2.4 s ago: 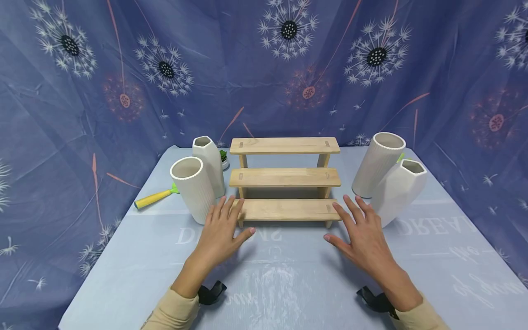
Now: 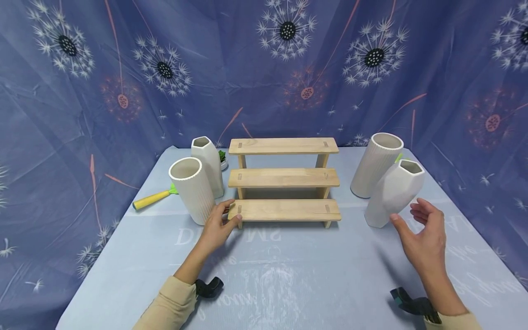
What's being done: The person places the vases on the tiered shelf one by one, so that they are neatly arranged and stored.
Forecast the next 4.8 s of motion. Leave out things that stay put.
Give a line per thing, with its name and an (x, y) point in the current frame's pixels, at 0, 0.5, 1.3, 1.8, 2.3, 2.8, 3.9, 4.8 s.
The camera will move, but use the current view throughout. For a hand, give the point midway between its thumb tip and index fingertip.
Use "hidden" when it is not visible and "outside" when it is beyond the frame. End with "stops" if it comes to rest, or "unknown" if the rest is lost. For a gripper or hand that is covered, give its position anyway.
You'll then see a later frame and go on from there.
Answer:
white faceted vase: (395, 192) (395, 192) (395, 192) (394, 193) (391, 193) (381, 187) (354, 178) (335, 177)
right hand: (410, 208) (407, 198) (400, 197) (399, 196) (395, 197) (382, 191) (355, 181) (336, 180)

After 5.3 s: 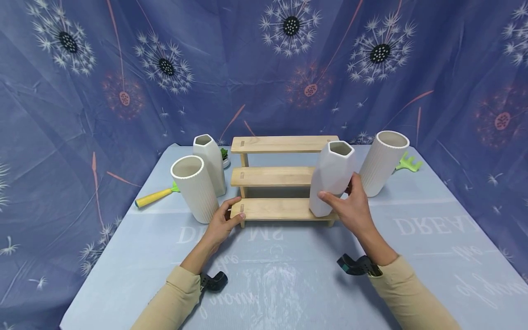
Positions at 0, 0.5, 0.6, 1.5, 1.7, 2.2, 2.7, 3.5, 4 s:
white faceted vase: (331, 179) (325, 178) (324, 178) (317, 179) stops
right hand: (332, 181) (327, 181) (325, 181) (320, 181) (320, 181) (320, 181) (321, 182) (331, 189) (338, 197)

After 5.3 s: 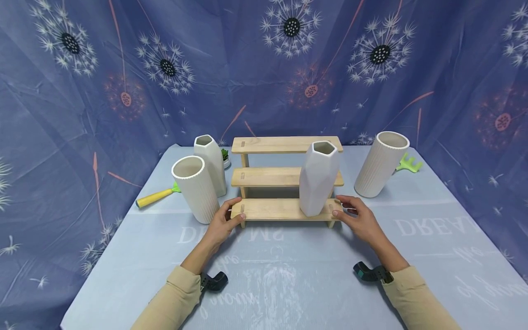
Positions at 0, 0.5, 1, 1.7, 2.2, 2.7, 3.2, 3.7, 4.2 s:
left hand: (243, 208) (242, 208) (242, 208) (239, 210) (231, 217) (213, 220) (196, 214) (191, 205) (195, 198)

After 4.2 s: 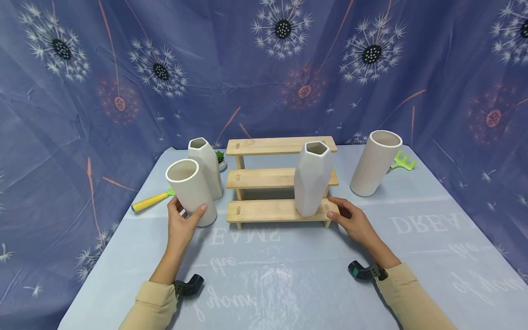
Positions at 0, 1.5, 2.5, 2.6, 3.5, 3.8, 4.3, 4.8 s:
white ribbed cylindrical vase: (192, 192) (192, 193) (190, 187) (193, 187) (235, 181) (243, 180) (253, 181) (257, 182)
left hand: (190, 201) (195, 199) (194, 195) (198, 194) (238, 189) (246, 188) (255, 188) (260, 189)

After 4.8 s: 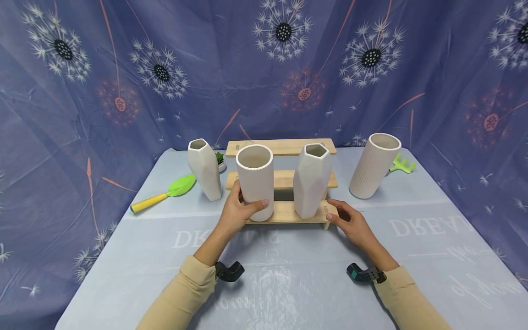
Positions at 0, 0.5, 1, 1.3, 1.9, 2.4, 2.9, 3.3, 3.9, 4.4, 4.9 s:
left hand: (259, 190) (261, 191) (260, 191) (259, 191) (255, 192) (234, 195) (205, 189) (188, 185) (188, 177) (195, 171) (202, 168)

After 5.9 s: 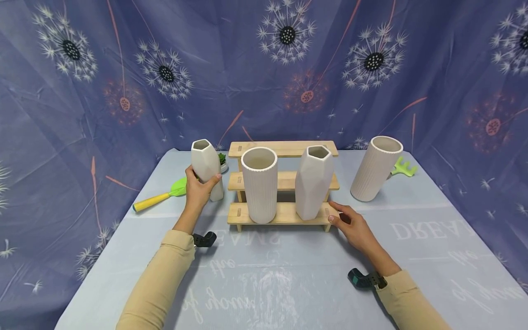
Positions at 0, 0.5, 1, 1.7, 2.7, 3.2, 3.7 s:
white faceted vase: (207, 171) (206, 170) (198, 168) (193, 155) (212, 128) (227, 116) (235, 110)
left hand: (206, 168) (205, 169) (198, 166) (195, 153) (212, 125) (227, 115) (236, 108)

